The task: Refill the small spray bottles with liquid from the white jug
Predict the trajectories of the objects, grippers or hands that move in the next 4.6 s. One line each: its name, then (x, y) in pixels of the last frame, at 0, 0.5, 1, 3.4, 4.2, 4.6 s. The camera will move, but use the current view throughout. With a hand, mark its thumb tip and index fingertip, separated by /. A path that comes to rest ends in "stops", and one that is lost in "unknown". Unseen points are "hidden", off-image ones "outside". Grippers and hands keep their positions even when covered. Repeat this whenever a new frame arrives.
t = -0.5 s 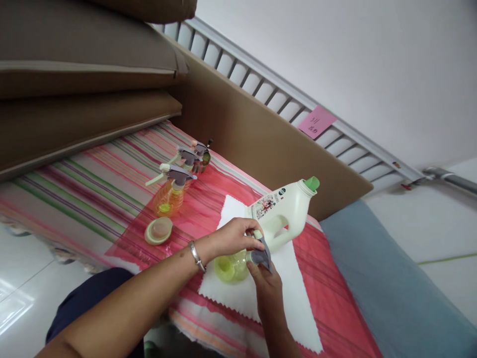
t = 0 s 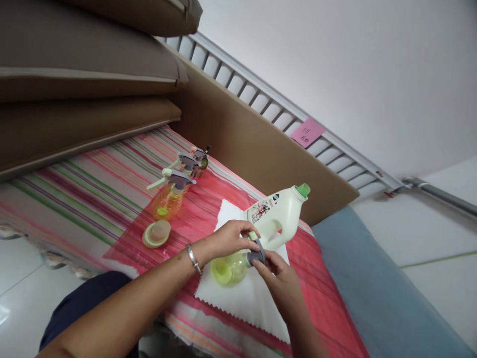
round yellow spray bottle: (233, 267) (246, 261) (246, 258) (316, 240) stops
ribbed yellow spray bottle: (168, 202) (168, 202) (168, 202) (168, 202) (176, 205) (240, 236)
grey and pale green spray head: (176, 179) (176, 179) (176, 179) (176, 179) (188, 184) (273, 218)
left hand: (261, 249)/(261, 236) (260, 275)/(248, 257) (258, 267)/(251, 258) (246, 274)/(242, 268) (248, 274)/(248, 270) (257, 270)/(249, 275)
right hand: (256, 261)/(256, 253) (252, 252)/(255, 257) (253, 254)/(254, 258) unknown

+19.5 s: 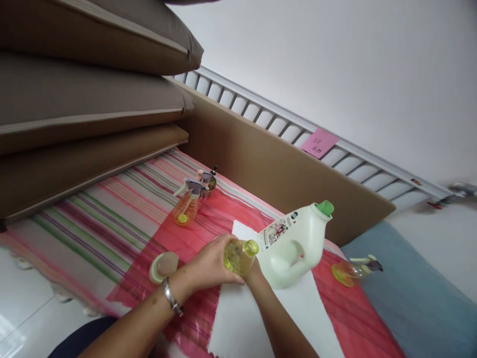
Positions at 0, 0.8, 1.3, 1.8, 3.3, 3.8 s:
ribbed yellow spray bottle: (238, 257) (257, 291) (256, 291) stops
grey and pale green spray head: hidden outside (298, 276) (280, 282) (281, 280) (282, 276)
left hand: (244, 285)/(241, 242) (260, 326)/(254, 276) (261, 329)/(255, 278) (261, 329)/(255, 279) (258, 333)/(256, 280) (259, 333)/(257, 280)

